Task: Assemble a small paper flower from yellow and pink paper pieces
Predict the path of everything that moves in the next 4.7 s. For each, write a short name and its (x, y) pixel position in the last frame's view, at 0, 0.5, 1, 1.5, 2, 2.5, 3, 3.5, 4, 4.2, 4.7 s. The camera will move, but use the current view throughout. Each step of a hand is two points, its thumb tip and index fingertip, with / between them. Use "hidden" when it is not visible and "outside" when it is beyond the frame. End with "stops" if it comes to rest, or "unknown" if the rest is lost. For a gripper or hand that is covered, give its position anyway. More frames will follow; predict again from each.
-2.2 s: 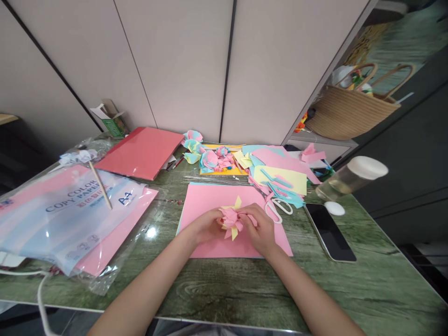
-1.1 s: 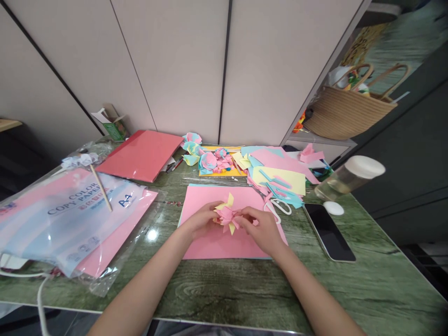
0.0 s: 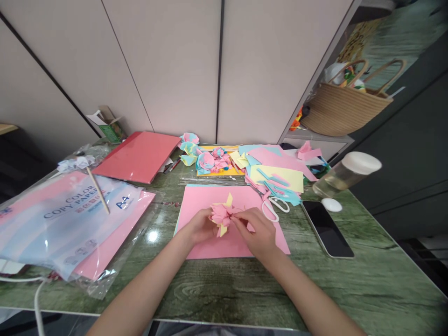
pink and yellow paper flower: (223, 216) (222, 212) (224, 205) (229, 204) (229, 207) (228, 210) (230, 208) (231, 211) (231, 215) stops
left hand: (220, 213)/(227, 212) (221, 212)/(227, 207) (227, 218)/(226, 198) (227, 219)/(227, 211) (229, 216)/(232, 216) (228, 218)/(229, 220) (226, 222)/(228, 224) (225, 217)/(232, 216) (224, 217)/(229, 218) (224, 219)/(228, 220) (225, 219)/(229, 224)
right hand: (237, 219)/(234, 219) (238, 224)/(236, 218) (241, 212)/(239, 209) (244, 214)/(238, 213) (240, 219)/(237, 218) (240, 220)/(235, 219) (241, 220)/(239, 223) (239, 218)/(235, 221) (236, 215)/(234, 214) stops

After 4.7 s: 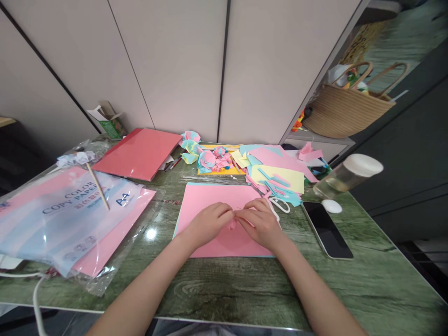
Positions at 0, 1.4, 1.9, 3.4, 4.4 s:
pink and yellow paper flower: (233, 217) (232, 209) (229, 207) (226, 211) (225, 212)
left hand: (226, 218)/(231, 223) (229, 210)/(223, 193) (227, 216)/(224, 197) (233, 218)/(223, 203) (226, 212)/(223, 203)
right hand: (242, 215)/(235, 215) (246, 207)/(246, 208) (238, 209)/(238, 207) (239, 210)/(235, 211) (240, 209)/(233, 206)

